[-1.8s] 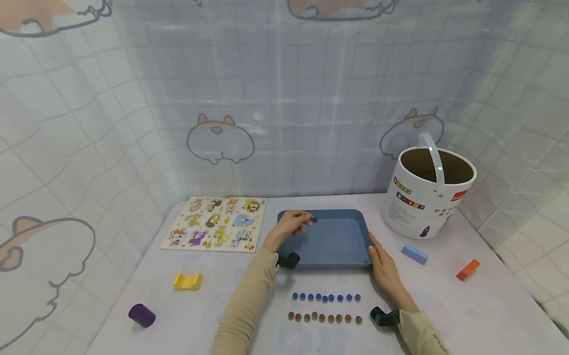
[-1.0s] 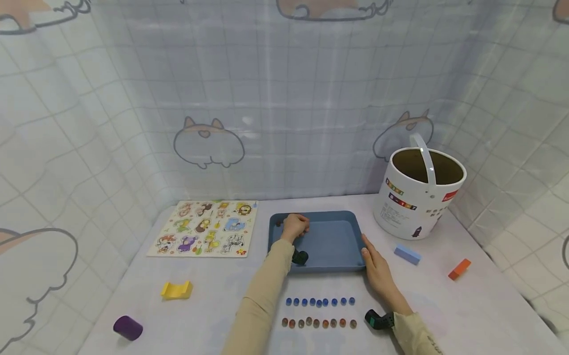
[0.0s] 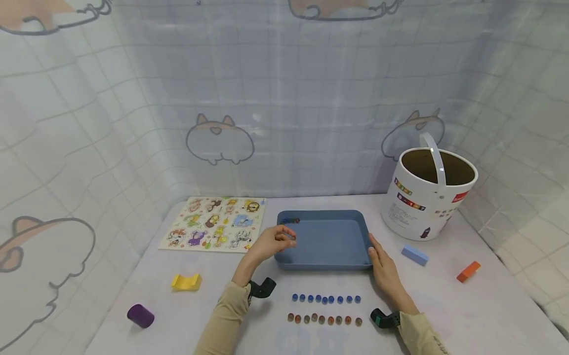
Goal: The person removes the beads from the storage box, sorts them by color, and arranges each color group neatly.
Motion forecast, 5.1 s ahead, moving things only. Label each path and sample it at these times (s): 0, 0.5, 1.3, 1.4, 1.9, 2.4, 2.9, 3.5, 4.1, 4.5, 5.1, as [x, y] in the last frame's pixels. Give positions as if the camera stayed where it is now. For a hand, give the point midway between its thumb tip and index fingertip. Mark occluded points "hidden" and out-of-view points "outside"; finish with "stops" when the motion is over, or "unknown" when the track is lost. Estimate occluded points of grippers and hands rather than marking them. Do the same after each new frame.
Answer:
red-brown glass bead: [293, 240] [279, 296] [285, 315] stops
red-brown glass bead: hidden hidden hidden hidden hidden hidden hidden [302, 231] [289, 244] [274, 293] [278, 313]
left hand: [288, 242] [272, 300] [277, 322] [277, 323] [283, 269] [295, 217] [290, 220] [296, 223] [282, 246] [268, 298] [271, 318]

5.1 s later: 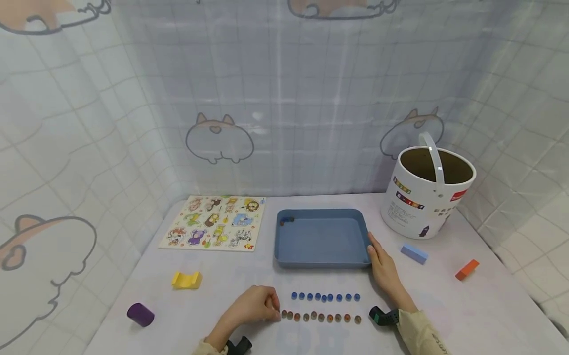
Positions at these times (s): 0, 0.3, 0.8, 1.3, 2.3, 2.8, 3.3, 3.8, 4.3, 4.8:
red-brown glass bead: hidden hidden hidden hidden [296, 233] [288, 239] [267, 304] [269, 312] stops
left hand: [271, 316] [276, 268] [286, 215] [284, 226] [290, 231] [280, 236] [262, 307] [264, 317] [284, 236] [291, 221]

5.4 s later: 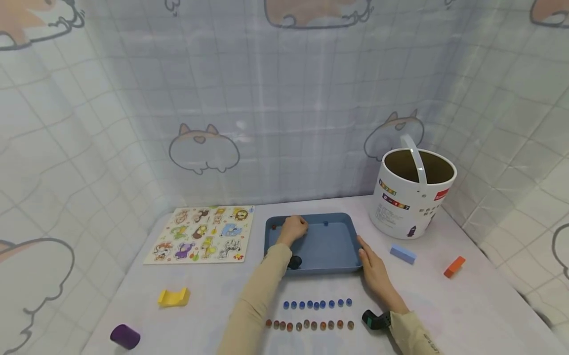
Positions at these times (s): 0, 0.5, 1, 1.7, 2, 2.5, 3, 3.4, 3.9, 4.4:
blue glass bead: [326, 223] [326, 223] [326, 223] [348, 246] [345, 241] [300, 248] [276, 298] [278, 305] stops

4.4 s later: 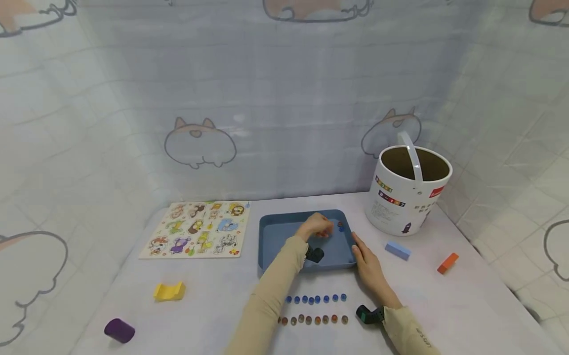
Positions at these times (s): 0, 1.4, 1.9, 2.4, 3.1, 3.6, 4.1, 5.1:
blue glass bead: [341, 228] [319, 216] [269, 276] [261, 301] hidden hidden hidden [259, 305]
red-brown glass bead: [340, 223] [340, 223] [340, 223] [340, 223] [340, 223] [337, 223] [333, 231] [244, 294]
left hand: [327, 227] [313, 219] [262, 279] [254, 304] [312, 220] [331, 222] [329, 223] [239, 292]

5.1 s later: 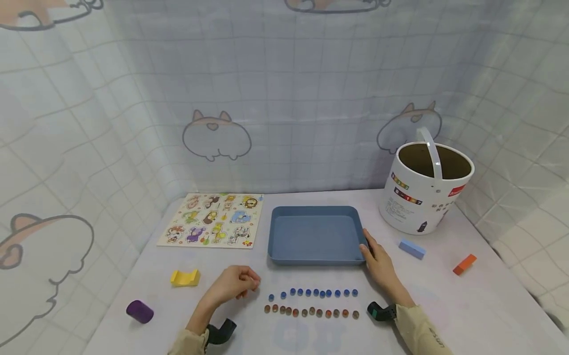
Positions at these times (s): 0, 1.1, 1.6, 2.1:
red-brown glass bead: [257, 285] [260, 305] stops
left hand: [251, 283] [263, 298] [267, 296] [271, 294]

